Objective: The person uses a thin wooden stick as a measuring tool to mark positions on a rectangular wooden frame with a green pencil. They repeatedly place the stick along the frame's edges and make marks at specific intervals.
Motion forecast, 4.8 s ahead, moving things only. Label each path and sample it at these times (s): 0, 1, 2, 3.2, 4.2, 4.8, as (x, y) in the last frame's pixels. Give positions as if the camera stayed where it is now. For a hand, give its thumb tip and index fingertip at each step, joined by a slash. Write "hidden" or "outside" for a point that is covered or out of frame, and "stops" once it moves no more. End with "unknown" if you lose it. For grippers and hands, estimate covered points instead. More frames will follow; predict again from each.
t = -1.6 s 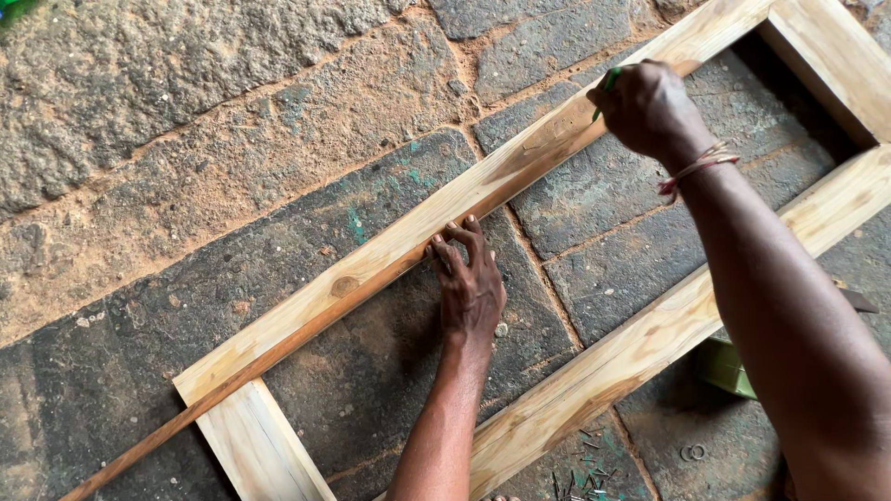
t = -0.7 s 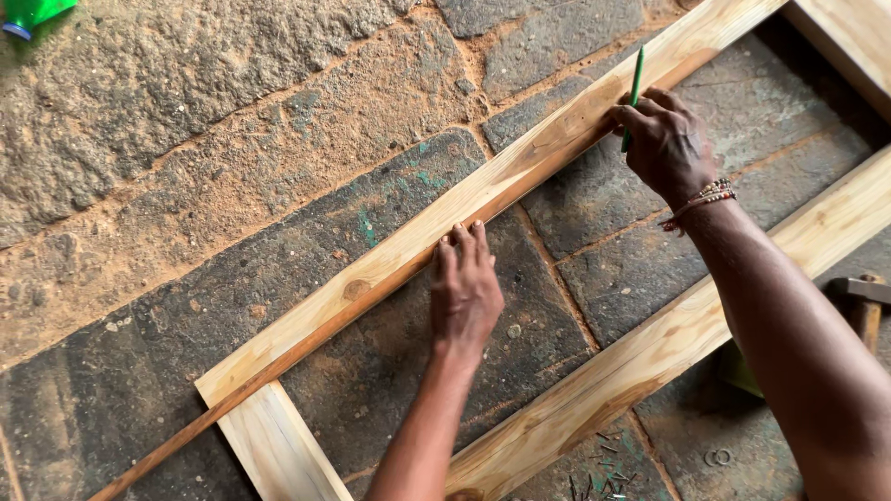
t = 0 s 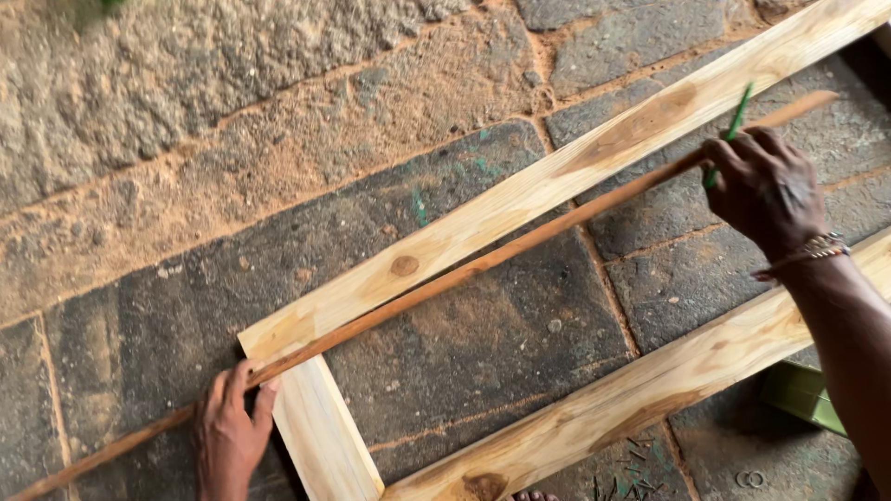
long thin wooden stick: (404, 302) (249, 384) outside (323, 457) (304, 403) (316, 400)
green pencil: (729, 134) (500, 404) (504, 404) (501, 397) (307, 342) (309, 338)
left hand: (273, 383)/(247, 365) outside outside (338, 422)/(328, 418) (332, 416)/(320, 414) (333, 422)/(318, 416)
right hand: (708, 163)/(710, 158) (512, 474)/(495, 417) (503, 475)/(493, 415) (504, 462)/(492, 410) (283, 385)/(288, 341) (295, 377)/(295, 344)

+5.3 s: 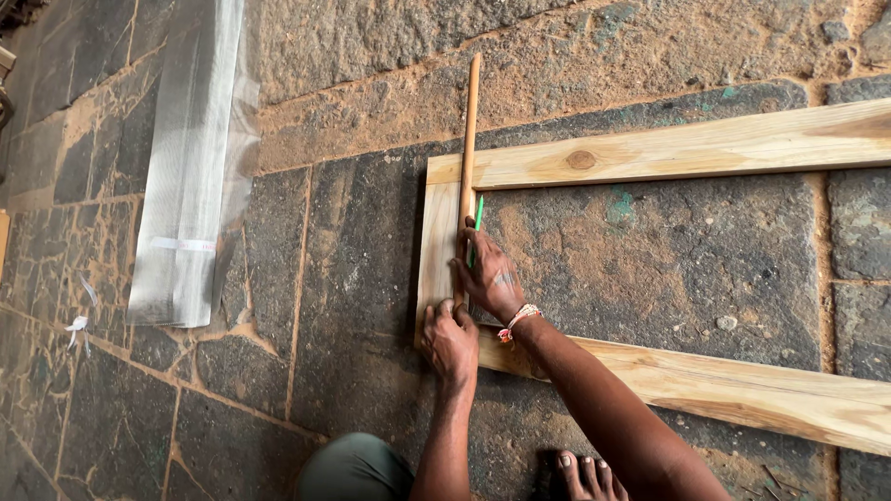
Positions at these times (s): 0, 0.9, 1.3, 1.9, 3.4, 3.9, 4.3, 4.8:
long thin wooden stick: (461, 278) (450, 286) (443, 288) (438, 294) (432, 284) (435, 280) (434, 324) (354, 322)
green pencil: (475, 228) (473, 230) (472, 231) (470, 233) (419, 167) (430, 189) (658, 469) outside
left hand: (462, 311)/(450, 302) (459, 310)/(451, 302) (457, 311)/(449, 302) (457, 284)/(458, 233) (441, 262)/(461, 222) (443, 267)/(460, 223) (465, 314)/(442, 294) (386, 297)/(376, 288)
right hand: (449, 256)/(466, 226) (443, 260)/(458, 233) (440, 264)/(458, 237) (449, 259)/(450, 221) (402, 177)/(425, 178) (408, 193)/(412, 186) (586, 448)/(594, 433) (501, 476)/(505, 474)

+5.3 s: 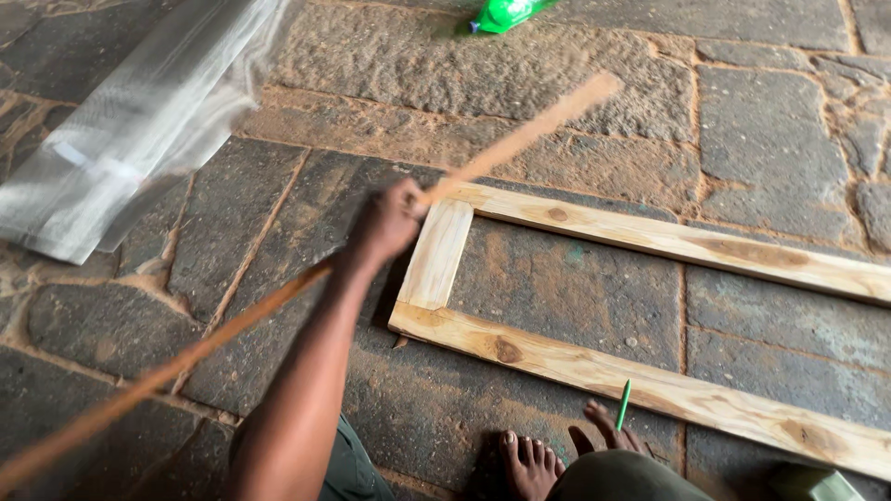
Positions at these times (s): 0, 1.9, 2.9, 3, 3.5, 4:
long thin wooden stick: (355, 248) (400, 366) (325, 340) (340, 344) (393, 337) (423, 336)
green pencil: (622, 406) hidden (528, 350) (531, 352) (588, 347) (632, 333)
rectangular wooden frame: (749, 255) hidden (470, 221) stops
left hand: (416, 208)/(418, 205) (474, 421)/(464, 384) (359, 336)/(356, 325) (384, 349)/(384, 332) (440, 351)/(442, 338) (437, 353)/(435, 345)

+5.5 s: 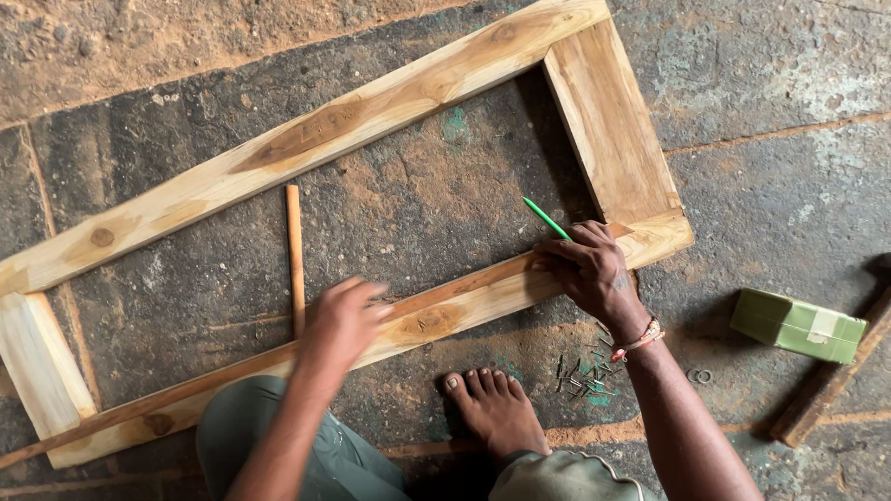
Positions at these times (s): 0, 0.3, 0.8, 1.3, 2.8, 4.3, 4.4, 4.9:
long thin wooden stick: (313, 341) (330, 334) (328, 334) (327, 336) (333, 337) stops
green pencil: (548, 221) (547, 221) (547, 221) (637, 236) (660, 223) (659, 274) (654, 280) (592, 282)
left hand: (392, 309)/(385, 292) (458, 277)/(458, 282) (464, 267)/(464, 276) (467, 262)/(472, 271) (505, 244)/(574, 239) (523, 254)/(513, 260) (526, 254)/(541, 245) (519, 241)/(584, 233)
right hand: (538, 262)/(539, 247) (538, 262)/(539, 245) (544, 266)/(538, 247) (584, 262)/(605, 228) (623, 237)/(629, 230) (512, 360)/(502, 336) (612, 279)/(616, 261) (579, 275)/(583, 276)

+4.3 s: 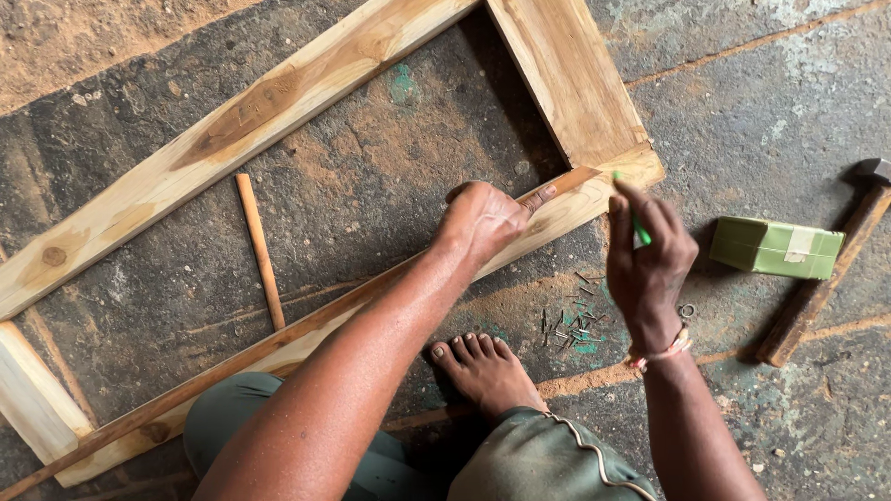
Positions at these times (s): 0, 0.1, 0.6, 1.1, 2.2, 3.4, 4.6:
long thin wooden stick: (313, 321) (313, 323) (315, 319) (311, 321) (311, 321) (237, 209) (221, 140)
green pencil: (632, 210) (623, 216) (564, 228) hidden (619, 206) outside outside
left hand: (495, 210)/(487, 217) (498, 209)/(513, 197) (488, 196)/(554, 178) (482, 196)/(552, 181) (491, 194)/(556, 181) (288, 179)/(291, 167) (284, 106)/(281, 95)
right hand: (494, 317)/(481, 295) (581, 221)/(584, 202) (550, 222)/(555, 222) (436, 322)/(438, 311) (603, 193)/(608, 190) (531, 23)/(535, 14) outside

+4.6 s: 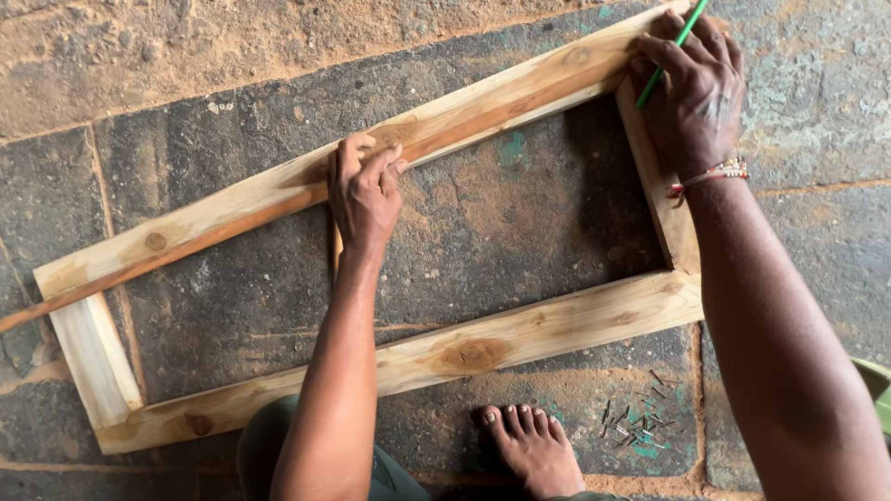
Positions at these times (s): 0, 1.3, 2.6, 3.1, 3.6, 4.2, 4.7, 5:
green pencil: (671, 53) (626, 81) (626, 75) (627, 75) (584, 71) (447, 93) (550, 48) (647, 13)
left hand: (395, 163)/(395, 152) (387, 177)/(396, 149) (406, 164)/(408, 142) (497, 156)/(496, 108) (513, 154)/(494, 109) (517, 156)/(488, 125) (522, 156)/(496, 111) (525, 155)/(497, 111)
right hand: (644, 61)/(638, 52) (610, 97)/(610, 82) (616, 87)/(610, 75) (612, 86)/(605, 80) (540, 64)/(535, 55) (436, 110)/(438, 111) (534, 68)/(546, 69) (620, 31)/(628, 39)

